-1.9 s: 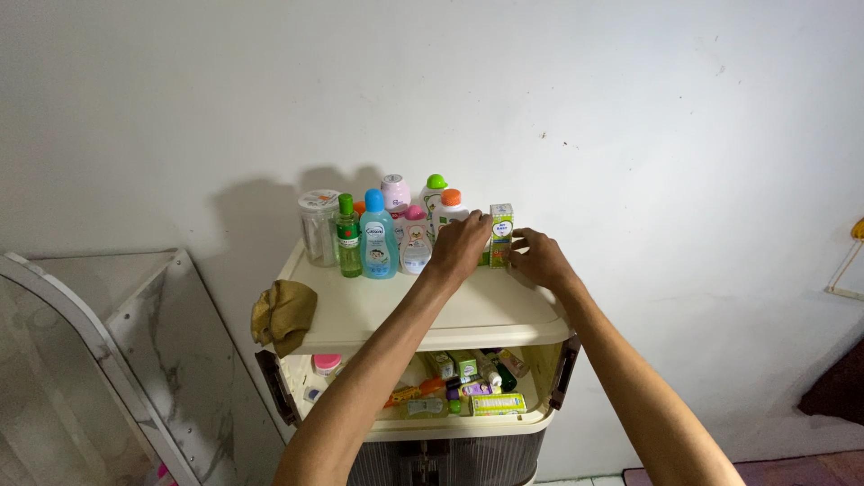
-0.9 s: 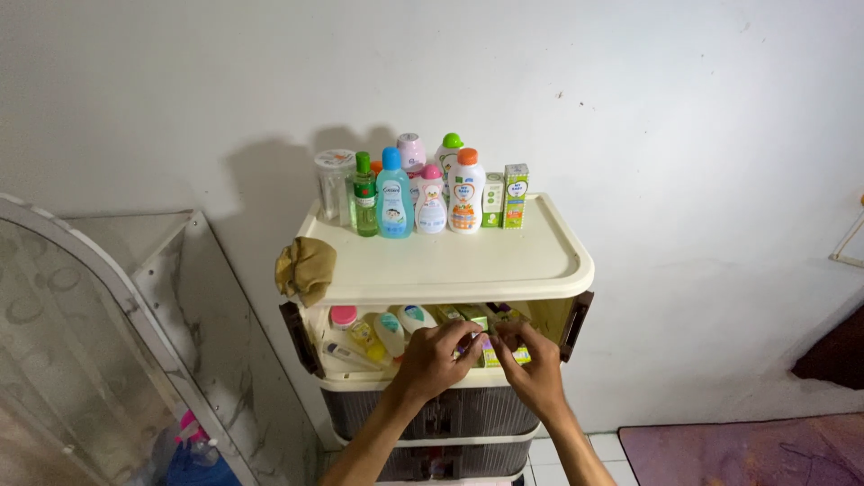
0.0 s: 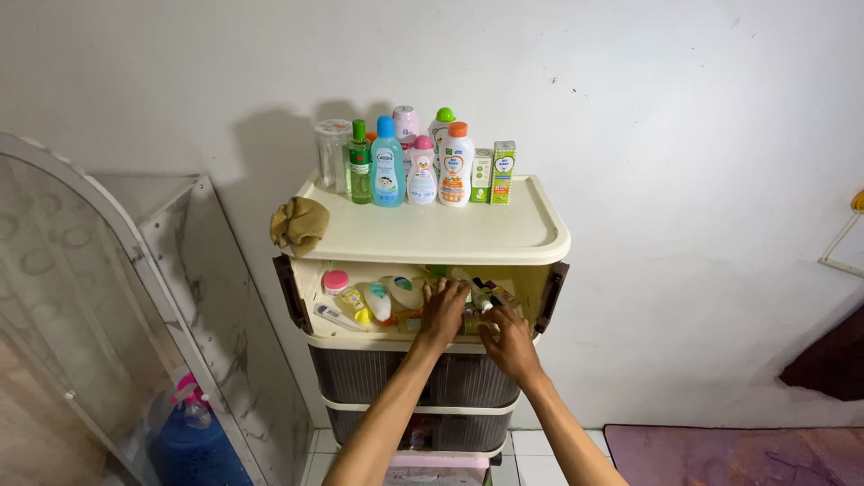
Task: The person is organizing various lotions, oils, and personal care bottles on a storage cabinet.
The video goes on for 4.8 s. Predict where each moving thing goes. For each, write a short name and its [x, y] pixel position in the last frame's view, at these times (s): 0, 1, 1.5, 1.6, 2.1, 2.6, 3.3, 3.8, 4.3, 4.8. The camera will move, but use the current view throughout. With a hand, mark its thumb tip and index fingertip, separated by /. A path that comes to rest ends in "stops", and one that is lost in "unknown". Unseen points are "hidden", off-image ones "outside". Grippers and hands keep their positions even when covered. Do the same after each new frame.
short green carton: [463, 290] [467, 314] [447, 326] [442, 318] [423, 253] [459, 205] [525, 192] stops
left hand: [458, 304]/[468, 284] [462, 326]/[464, 303] [446, 338]/[437, 303] [443, 333]/[434, 298] [413, 276]/[409, 240] [453, 222]/[447, 203] [517, 213]/[514, 195] [520, 208]/[516, 187] [516, 208]/[513, 186] [475, 225]/[474, 204]
right hand: [482, 327]/[483, 318] [475, 328]/[477, 297] [454, 342]/[456, 310] [449, 336]/[453, 304] [425, 279]/[441, 245] [456, 234]/[471, 206] [526, 214]/[534, 195] [526, 200]/[535, 184] [524, 201]/[537, 183] [498, 231]/[508, 215]

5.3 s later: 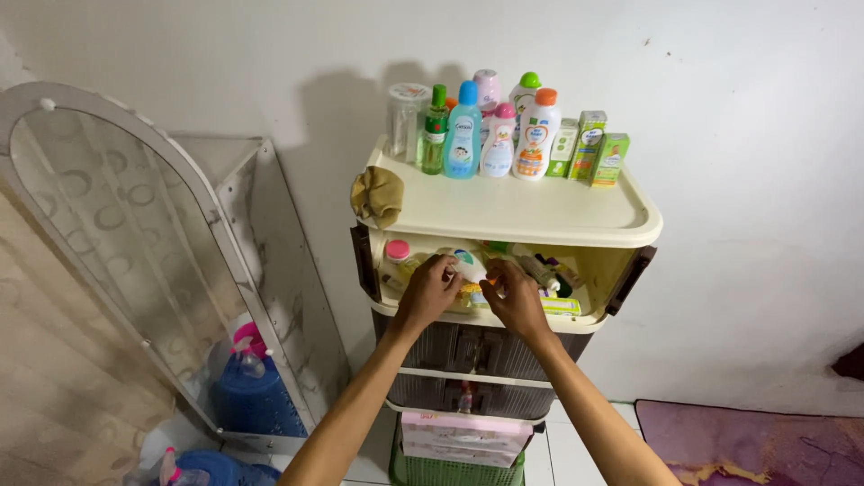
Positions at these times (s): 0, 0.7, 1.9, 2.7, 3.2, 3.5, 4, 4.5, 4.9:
wide white lotion bottle with teal label: [467, 265] [467, 265] [465, 259] [466, 267] [471, 267] [486, 272] [492, 278] [496, 241] [492, 209]
left hand: [463, 274]/[458, 260] [442, 297]/[453, 273] [466, 291]/[467, 268] [454, 282]/[460, 270] [454, 274]/[468, 251] [469, 285]/[474, 261] [483, 291]/[487, 264] [499, 261]/[493, 211] [502, 224]/[498, 172]
right hand: [485, 281]/[489, 265] [454, 299]/[461, 278] [469, 286]/[476, 275] [462, 284]/[470, 263] [467, 266]/[478, 257] [479, 270]/[484, 261] [492, 289]/[501, 264] [502, 254]/[511, 235] [505, 228]/[508, 201]

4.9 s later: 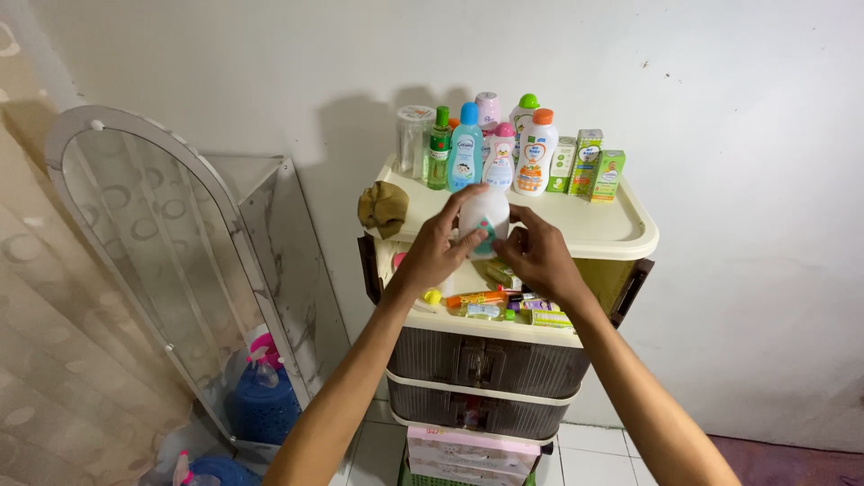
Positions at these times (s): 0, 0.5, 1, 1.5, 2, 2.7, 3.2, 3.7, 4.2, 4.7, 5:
wide white lotion bottle with teal label: [483, 221] [474, 201] [451, 180] [441, 166] [435, 163] [428, 165] stops
left hand: [491, 235]/[487, 187] [469, 200]/[458, 186] [445, 182]/[436, 171] [434, 177]/[428, 157] [430, 172]/[423, 154] [429, 173]/[413, 152] [453, 268]/[448, 261] [456, 290]/[445, 269] [449, 285]/[452, 273] stops
right hand: [496, 240]/[500, 215] [478, 214]/[486, 197] [455, 194]/[465, 182] [446, 181]/[456, 180] [442, 179]/[451, 183] [442, 179]/[454, 178] [466, 279]/[470, 273] [477, 284]/[478, 278] [455, 300]/[464, 278] [457, 295]/[466, 273] [465, 288]/[475, 272]

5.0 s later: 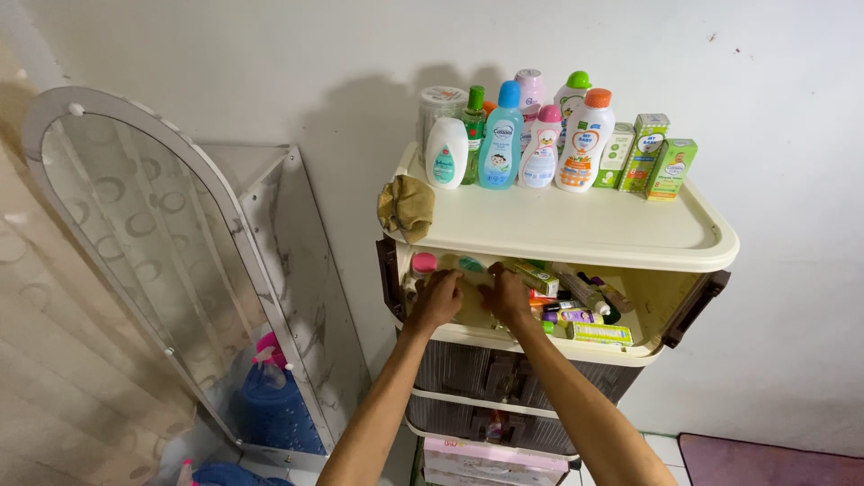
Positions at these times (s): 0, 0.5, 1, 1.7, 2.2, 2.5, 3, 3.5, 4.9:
slim white lotion bottle with teal label: [471, 271] [486, 284] [503, 295] [518, 293] [497, 188] [488, 177] [479, 167] [479, 164] [491, 171]
left hand: [458, 289]/[460, 274] [474, 300]/[470, 272] [495, 305]/[487, 278] [518, 336]/[512, 293] [494, 205]/[481, 175] [483, 189]/[471, 175] [472, 183]/[463, 171] [470, 181]/[460, 171] [565, 317]/[559, 307]
right hand: [479, 289]/[490, 271] [493, 288]/[503, 272] [530, 296]/[527, 278] [530, 319]/[530, 282] [502, 220]/[508, 187] [492, 201]/[500, 171] [482, 194]/[492, 173] [485, 191]/[502, 167] [617, 327]/[616, 321]

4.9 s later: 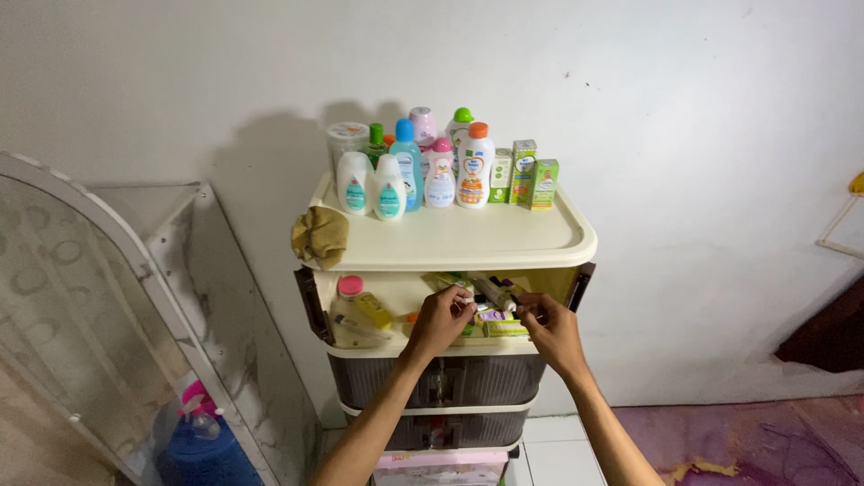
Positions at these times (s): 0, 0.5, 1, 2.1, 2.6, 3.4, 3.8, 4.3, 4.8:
slim yellow-green carton: [505, 328] [508, 318] [515, 313] [477, 234] [438, 206] [432, 183] [424, 188] stops
left hand: [478, 305]/[473, 296] [507, 330]/[499, 311] [503, 325]/[500, 307] [458, 258]/[454, 246] [441, 215]/[427, 194] [425, 199]/[420, 186] [425, 206]/[419, 191] [426, 209]/[414, 192] [480, 289]/[478, 279]
right hand: [522, 306]/[522, 302] [515, 326]/[516, 309] [519, 323]/[522, 304] [479, 250]/[482, 214] [450, 217]/[444, 196] [432, 201]/[439, 189] [431, 205]/[432, 186] [441, 208]/[443, 187] [499, 289]/[497, 282]

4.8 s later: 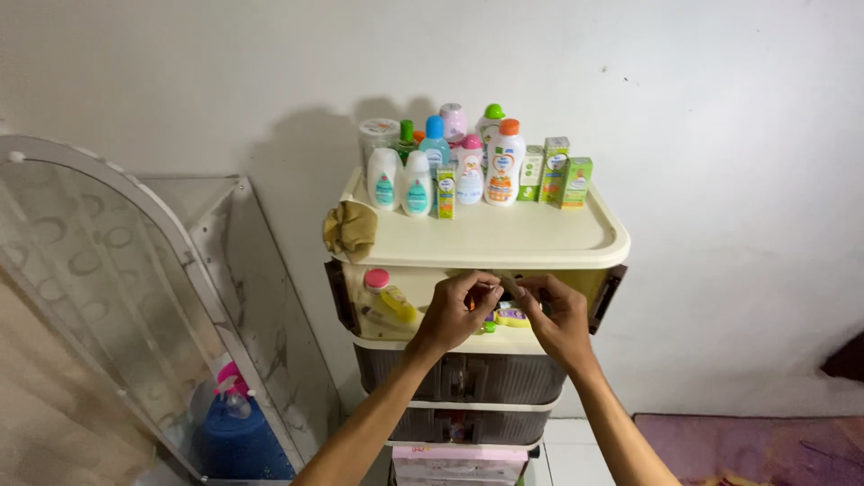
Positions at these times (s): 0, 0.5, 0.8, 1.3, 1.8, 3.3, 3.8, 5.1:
green spray bottle with white top: hidden [485, 277] [485, 277] [481, 276] [483, 278] [484, 204] [475, 189] [468, 184]
left hand: [498, 292]/[497, 282] [482, 285]/[480, 281] [484, 271]/[476, 264] [475, 276]/[485, 265] [475, 279]/[486, 262] [487, 225]/[471, 210] [469, 212]/[467, 206] [512, 295]/[510, 289]
right hand: [517, 293]/[516, 286] [525, 294]/[524, 287] [506, 277]/[512, 262] [494, 289]/[493, 268] [496, 284]/[500, 279] [481, 234]/[487, 214] [471, 214]/[483, 202] [540, 290]/[543, 284]

